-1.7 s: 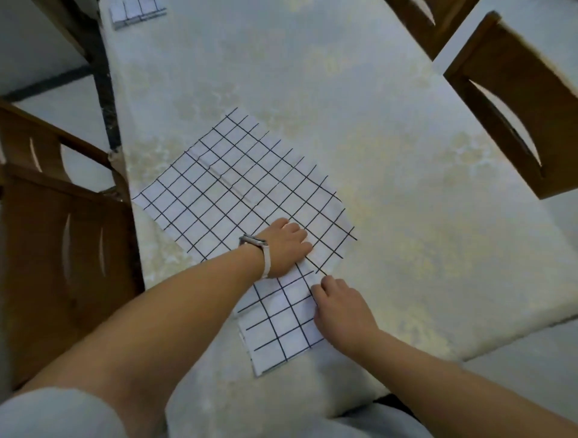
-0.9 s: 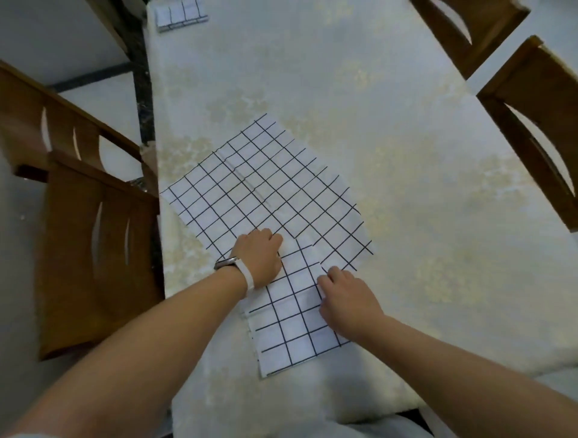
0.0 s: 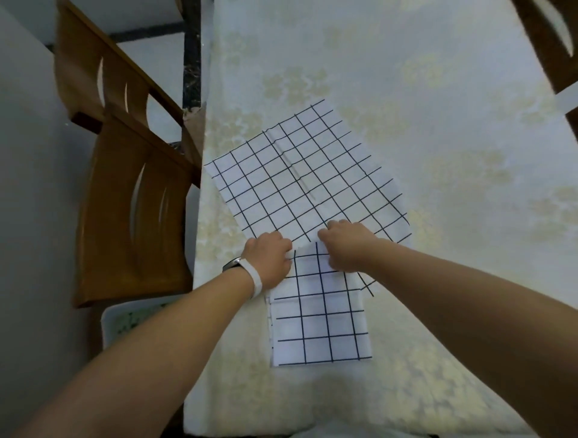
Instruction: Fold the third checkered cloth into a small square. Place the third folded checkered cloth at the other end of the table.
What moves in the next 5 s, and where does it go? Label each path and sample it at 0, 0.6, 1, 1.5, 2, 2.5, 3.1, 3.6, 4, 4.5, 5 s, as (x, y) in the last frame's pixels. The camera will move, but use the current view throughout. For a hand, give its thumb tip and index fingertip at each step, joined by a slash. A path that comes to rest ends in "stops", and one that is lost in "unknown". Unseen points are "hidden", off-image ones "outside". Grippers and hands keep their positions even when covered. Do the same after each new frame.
folded white checkered cloth: (318, 303) (304, 269) (297, 302) (302, 332) (307, 310) (306, 300) (304, 313) (298, 328) (321, 345) (417, 404) outside
left hand: (288, 255)/(283, 258) (278, 224)/(269, 232) (261, 321)/(259, 320) (276, 381)/(272, 382) (274, 290)/(267, 299) (277, 286)/(274, 265) (270, 296)/(269, 297) (262, 318)/(261, 303) (282, 329)/(289, 319) (368, 375)/(368, 346) outside
right hand: (333, 253)/(325, 240) (354, 225)/(352, 227) (355, 324)/(354, 318) (347, 388)/(348, 387) (347, 301)/(348, 303) (332, 284)/(333, 264) (339, 290)/(334, 282) (327, 343)/(325, 330) (358, 367)/(354, 350) (468, 430)/(466, 410) outside

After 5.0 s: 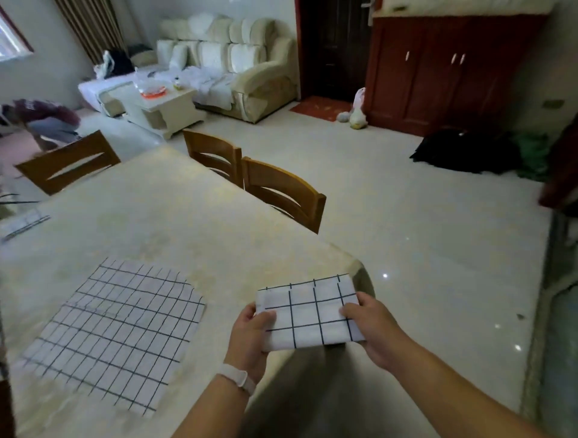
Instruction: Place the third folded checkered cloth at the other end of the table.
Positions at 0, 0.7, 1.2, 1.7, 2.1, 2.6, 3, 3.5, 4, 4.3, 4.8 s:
folded white checkered cloth: (309, 313) (421, 266) (443, 193) (422, 161) (426, 132) (399, 122) (366, 115) (312, 110) (280, 111) (268, 100) (247, 96)
left hand: (275, 319)/(275, 305) (391, 255)/(389, 247) (417, 185)/(413, 187) (401, 156)/(397, 158) (412, 128)/(405, 130) (386, 123)/(381, 122) (352, 119)/(349, 118) (300, 113)/(296, 114) (271, 116)/(268, 115) (260, 104)/(257, 102) (239, 99)/(237, 97)
right hand: (339, 311)/(334, 299) (454, 279)/(449, 269) (472, 199)/(468, 192) (444, 162)/(443, 166) (445, 134)/(440, 130) (416, 120)/(411, 118) (382, 111)/(378, 109) (326, 104)/(321, 104) (291, 106)/(287, 106) (278, 95)/(274, 96) (255, 94)/(251, 93)

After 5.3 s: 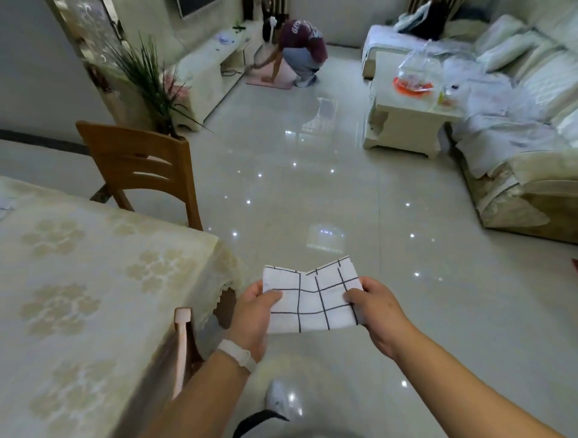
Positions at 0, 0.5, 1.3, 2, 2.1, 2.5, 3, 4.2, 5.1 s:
folded white checkered cloth: (311, 298) (286, 224) (292, 143) (237, 99) (228, 93) (196, 91) (166, 76) (42, 85) outside
left hand: (281, 295)/(284, 285) (259, 218)/(260, 210) (276, 139)/(275, 132) (222, 93)/(223, 92) (213, 88)/(213, 87) (181, 90)/(179, 85) (155, 77)/(154, 80) (29, 89)/(23, 88) outside
right hand: (348, 297)/(340, 288) (315, 220)/(311, 216) (313, 133)/(309, 131) (252, 87)/(249, 88) (242, 79)/(240, 82) (211, 78)/(207, 78) (176, 61)/(174, 62) (48, 68)/(43, 68) outside

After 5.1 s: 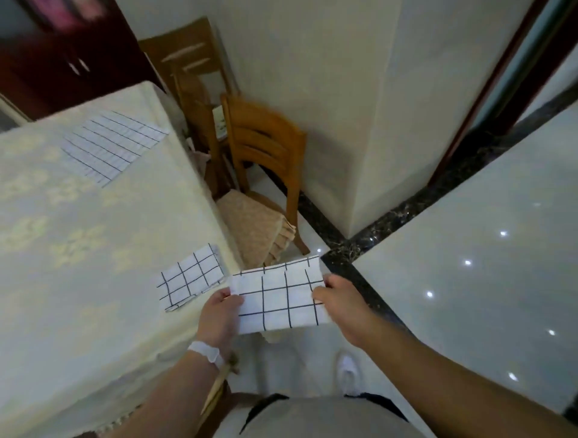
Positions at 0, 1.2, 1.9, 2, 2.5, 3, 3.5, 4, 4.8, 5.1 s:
folded white checkered cloth: (278, 295) (195, 274) (203, 284) (203, 285) (199, 282) (190, 280) stops
left hand: (245, 296)/(245, 292) (145, 280)/(143, 276) (153, 290)/(152, 287) (154, 290)/(152, 288) (147, 282)/(143, 280) (148, 277)/(143, 272) (143, 309)/(131, 302) (155, 377)/(134, 367) outside outside
right hand: (314, 294)/(307, 287) (209, 252)/(207, 256) (217, 263)/(220, 265) (217, 263)/(223, 264) (213, 251)/(218, 253) (181, 254)/(181, 249) (172, 276)/(166, 269) (176, 326)/(167, 321) outside outside

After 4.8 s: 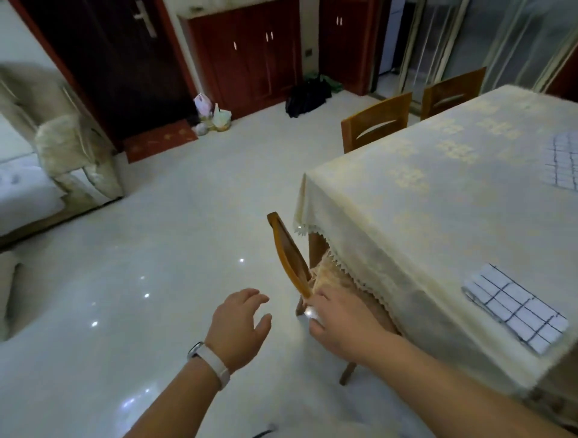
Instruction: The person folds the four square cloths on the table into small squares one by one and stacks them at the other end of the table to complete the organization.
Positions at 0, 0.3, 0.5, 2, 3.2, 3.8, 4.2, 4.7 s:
left hand: (271, 310)/(269, 293) (197, 302)/(198, 286) (171, 297)/(172, 283) (203, 152)/(208, 155) (228, 102)/(231, 101) (276, 70)/(280, 69) (300, 58)/(304, 59) (320, 46)/(325, 50)
right hand: (307, 314)/(307, 303) (226, 305)/(231, 291) (203, 295)/(210, 281) (227, 156)/(232, 156) (247, 96)/(252, 97) (290, 71)/(296, 73) (308, 61)/(314, 64) (326, 48)/(334, 49)

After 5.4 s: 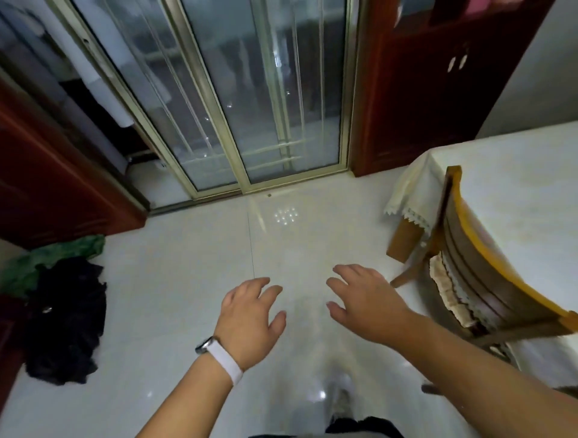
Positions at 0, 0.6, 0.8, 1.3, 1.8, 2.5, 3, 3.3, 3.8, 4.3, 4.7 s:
left hand: (281, 315)/(276, 297) (342, 235)/(339, 229) (344, 207)/(343, 206) (323, 129)/(329, 123) (340, 114)/(345, 113) (407, 71)/(411, 69) (465, 59)/(472, 64) (491, 45)/(502, 46) (538, 48)/(555, 50) outside outside
right hand: (334, 307)/(342, 298) (384, 243)/(388, 242) (380, 214)/(389, 217) (348, 133)/(360, 139) (372, 123)/(380, 124) (434, 76)/(442, 78) (477, 75)/(487, 80) (501, 57)/(511, 64) (541, 70)/(550, 79) outside outside

